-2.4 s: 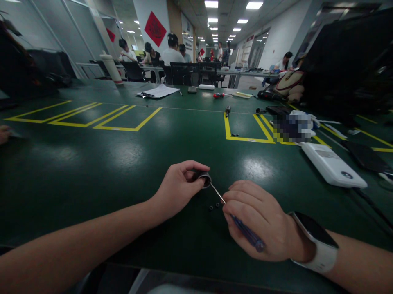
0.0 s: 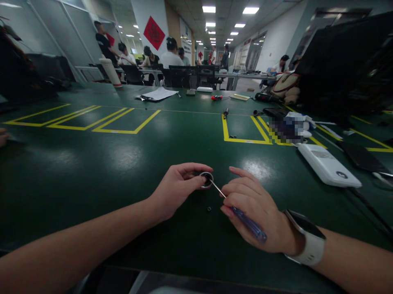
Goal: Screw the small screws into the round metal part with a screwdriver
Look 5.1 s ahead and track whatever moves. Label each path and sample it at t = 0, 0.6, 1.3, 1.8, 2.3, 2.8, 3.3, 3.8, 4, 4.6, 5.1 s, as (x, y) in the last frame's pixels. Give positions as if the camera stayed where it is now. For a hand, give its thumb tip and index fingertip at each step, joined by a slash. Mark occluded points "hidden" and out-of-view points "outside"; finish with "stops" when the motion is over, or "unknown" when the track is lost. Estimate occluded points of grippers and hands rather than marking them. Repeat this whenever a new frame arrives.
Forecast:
round metal part: (206, 180) (204, 179) (203, 180) (199, 166) (199, 160) (202, 169) (207, 177) (205, 180) (205, 179) (204, 180) (200, 174)
purple-handled screwdriver: (236, 212) (236, 215) (233, 216) (238, 180) (236, 187) (244, 212) (238, 208) (236, 217) (234, 216) (236, 216) (239, 213)
small black screw: (209, 209) (209, 209) (209, 209) (209, 209) (209, 209) (209, 184) hidden hidden hidden hidden hidden
left hand: (210, 179)/(214, 170) (208, 176)/(213, 170) (208, 177)/(212, 170) (205, 172)/(202, 158) (201, 162)/(201, 155) (205, 172)/(202, 159) (211, 178)/(212, 168) (209, 178)/(212, 170) (208, 177)/(212, 170) (208, 177)/(211, 170) (204, 172)/(206, 165)
right hand: (227, 207)/(222, 209) (226, 211)/(222, 214) (224, 212)/(220, 213) (232, 173)/(232, 178) (227, 184)/(229, 192) (232, 213)/(229, 215) (228, 207)/(223, 206) (226, 211)/(221, 215) (226, 209)/(221, 214) stops

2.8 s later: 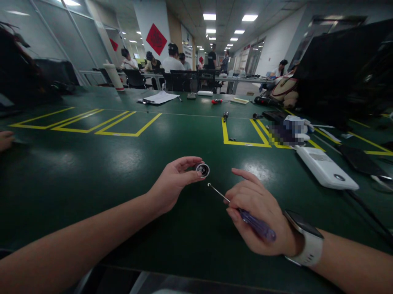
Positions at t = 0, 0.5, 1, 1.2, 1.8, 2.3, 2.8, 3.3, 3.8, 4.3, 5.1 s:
round metal part: (202, 171) (207, 178) (205, 181) (204, 181) (204, 181) (200, 175) (190, 143) (189, 144) (192, 151) (192, 153) (193, 154)
purple-handled screwdriver: (241, 212) (235, 207) (234, 215) (232, 215) (234, 215) (236, 212) (223, 147) (218, 151) (219, 155) (217, 156) (216, 157)
left hand: (205, 173)/(202, 161) (210, 180)/(212, 170) (209, 179)/(211, 172) (208, 178)/(211, 171) (207, 178)/(211, 171) (204, 173)/(206, 167) (196, 149)/(192, 140) (200, 148)/(192, 148) (201, 153)/(195, 154) (201, 154)/(196, 155) (202, 156)/(197, 156)
right hand: (230, 212)/(227, 214) (226, 206)/(221, 205) (224, 210)/(219, 213) (224, 208)/(219, 213) (224, 211)/(221, 213) (226, 211)/(222, 212) (214, 148)/(216, 150) (220, 144)/(219, 148) (214, 153)/(211, 156) stops

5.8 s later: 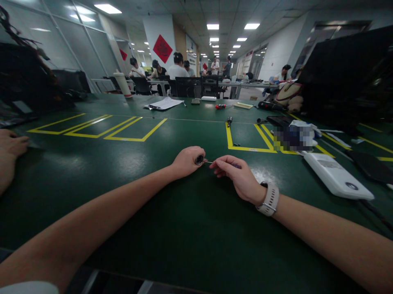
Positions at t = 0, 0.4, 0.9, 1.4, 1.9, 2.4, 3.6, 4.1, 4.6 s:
right hand: (217, 162)/(214, 164) (220, 159)/(217, 162) (219, 160)/(215, 164) (219, 160)/(216, 163) (222, 159)/(220, 166) (219, 160)/(220, 171) (221, 160)/(212, 164) stops

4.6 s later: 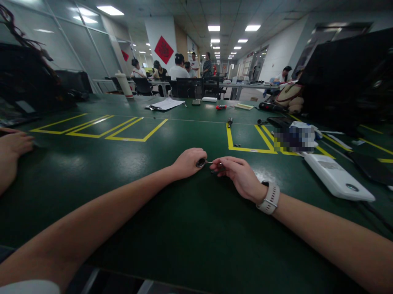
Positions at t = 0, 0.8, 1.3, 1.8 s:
right hand: (220, 160)/(213, 163) (220, 160)/(214, 164) (222, 159)/(217, 164) (227, 160)/(224, 166)

